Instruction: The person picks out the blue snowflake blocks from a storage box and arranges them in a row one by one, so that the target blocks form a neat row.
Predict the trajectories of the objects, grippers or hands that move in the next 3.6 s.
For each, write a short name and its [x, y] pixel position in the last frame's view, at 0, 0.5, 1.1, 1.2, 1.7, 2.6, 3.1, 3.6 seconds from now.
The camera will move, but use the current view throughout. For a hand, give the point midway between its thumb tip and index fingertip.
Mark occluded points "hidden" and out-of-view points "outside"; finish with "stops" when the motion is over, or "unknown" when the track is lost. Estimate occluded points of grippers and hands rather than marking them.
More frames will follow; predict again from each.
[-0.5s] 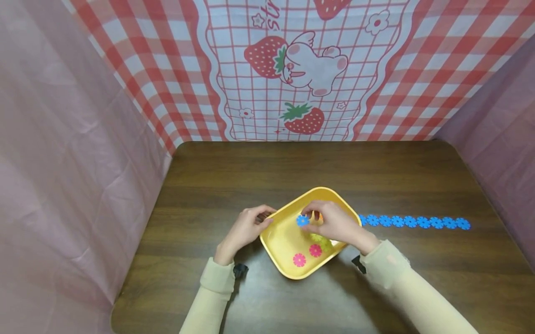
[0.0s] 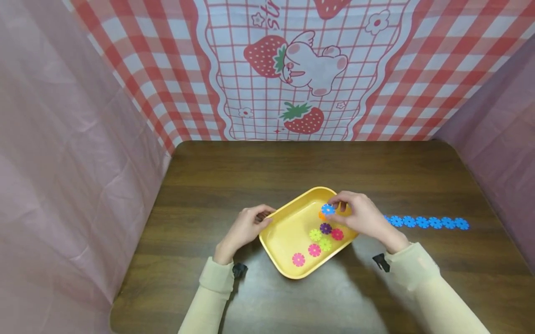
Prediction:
blue snowflake block: [328, 210] [352, 204] [385, 201] [392, 202] [420, 204] [458, 210] [473, 217] hidden
right hand: [332, 212] [355, 206] [388, 203] [395, 204] [423, 205] [462, 211] [478, 218] unknown

